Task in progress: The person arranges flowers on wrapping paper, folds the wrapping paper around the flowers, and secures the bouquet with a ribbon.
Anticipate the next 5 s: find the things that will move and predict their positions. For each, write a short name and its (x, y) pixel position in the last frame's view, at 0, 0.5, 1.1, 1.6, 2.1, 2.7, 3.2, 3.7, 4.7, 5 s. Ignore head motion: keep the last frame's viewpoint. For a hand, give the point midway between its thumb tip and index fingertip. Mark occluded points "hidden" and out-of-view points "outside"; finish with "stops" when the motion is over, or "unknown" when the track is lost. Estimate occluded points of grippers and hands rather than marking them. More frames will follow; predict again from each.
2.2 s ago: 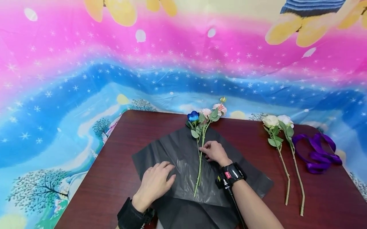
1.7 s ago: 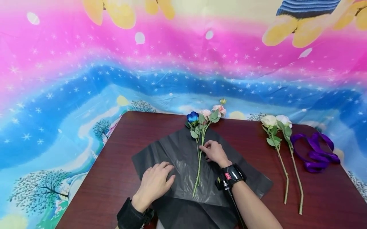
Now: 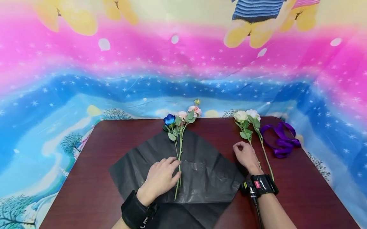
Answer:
cream rose with leafy stem: (251, 142) (251, 142) (251, 146) (252, 145) (244, 135) (215, 130) (191, 134) (181, 141) stops
left hand: (181, 168) (187, 171) (186, 172) (184, 170) (180, 172) (173, 172) (163, 172) (157, 173) stops
right hand: (235, 146) (249, 146) (254, 154) (253, 150) (245, 141) (217, 137) (191, 140) (181, 146) (181, 146) (184, 146)

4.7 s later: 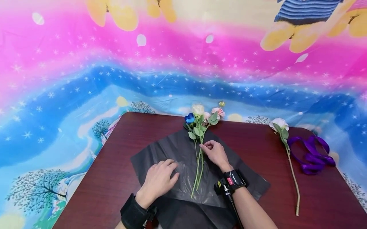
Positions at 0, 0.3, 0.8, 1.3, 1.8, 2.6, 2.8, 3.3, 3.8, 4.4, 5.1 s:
white rose with leafy stem: (290, 160) (290, 160) (290, 160) (290, 160) (290, 160) (290, 160) (296, 161) (295, 161) (295, 151) (244, 135) (212, 141)
left hand: (178, 170) (181, 170) (187, 169) (196, 168) (206, 170) (215, 172) (217, 173) (217, 175) (211, 171) (198, 169) (190, 169)
right hand: (203, 146) (206, 147) (220, 146) (238, 148) (259, 152) (288, 160) (293, 164) (293, 172) (289, 163) (240, 146) (211, 151)

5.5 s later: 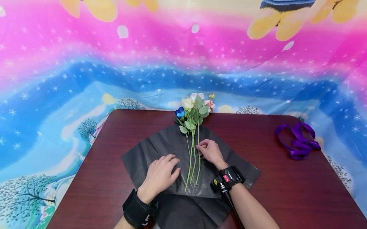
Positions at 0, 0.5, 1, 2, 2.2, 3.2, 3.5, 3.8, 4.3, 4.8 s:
left hand: (180, 165) (179, 166) (178, 165) (181, 168) (180, 170) (167, 185) (161, 190) (158, 197) (160, 202) (161, 194)
right hand: (198, 147) (196, 148) (198, 147) (204, 151) (206, 154) (213, 172) (215, 181) (219, 192) (218, 208) (220, 203)

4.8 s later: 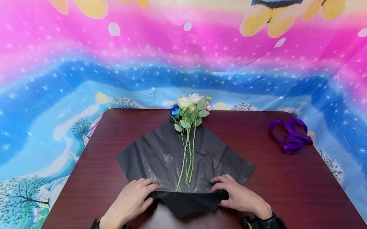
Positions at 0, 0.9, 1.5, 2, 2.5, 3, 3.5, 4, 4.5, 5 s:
left hand: (156, 192) (155, 176) (158, 172) (159, 169) (175, 181) (181, 187) stops
right hand: (215, 199) (214, 177) (215, 177) (215, 176) (206, 181) (191, 192) (199, 192) (206, 192) (219, 192) (225, 191)

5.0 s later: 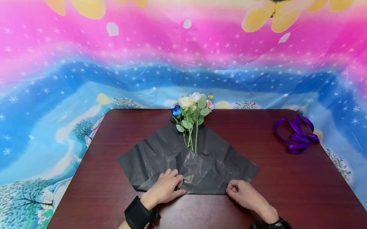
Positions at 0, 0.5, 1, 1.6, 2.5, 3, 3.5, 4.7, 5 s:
left hand: (181, 191) (183, 189) (186, 192) (180, 194) (155, 195) (134, 197) (133, 193) (155, 180) (165, 175)
right hand: (228, 193) (204, 188) (198, 190) (199, 191) (197, 191) (197, 191) (196, 190) (193, 184) (191, 180)

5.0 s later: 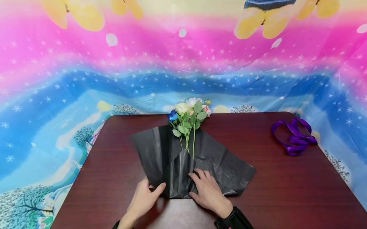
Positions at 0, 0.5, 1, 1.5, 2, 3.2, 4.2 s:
black wrapping paper: (188, 166) (200, 164) stops
left hand: (163, 179) (189, 178) (198, 182) (191, 182) (176, 186) (173, 180) (172, 154)
right hand: (190, 184) (191, 183) (204, 180) (196, 184) (187, 187) stops

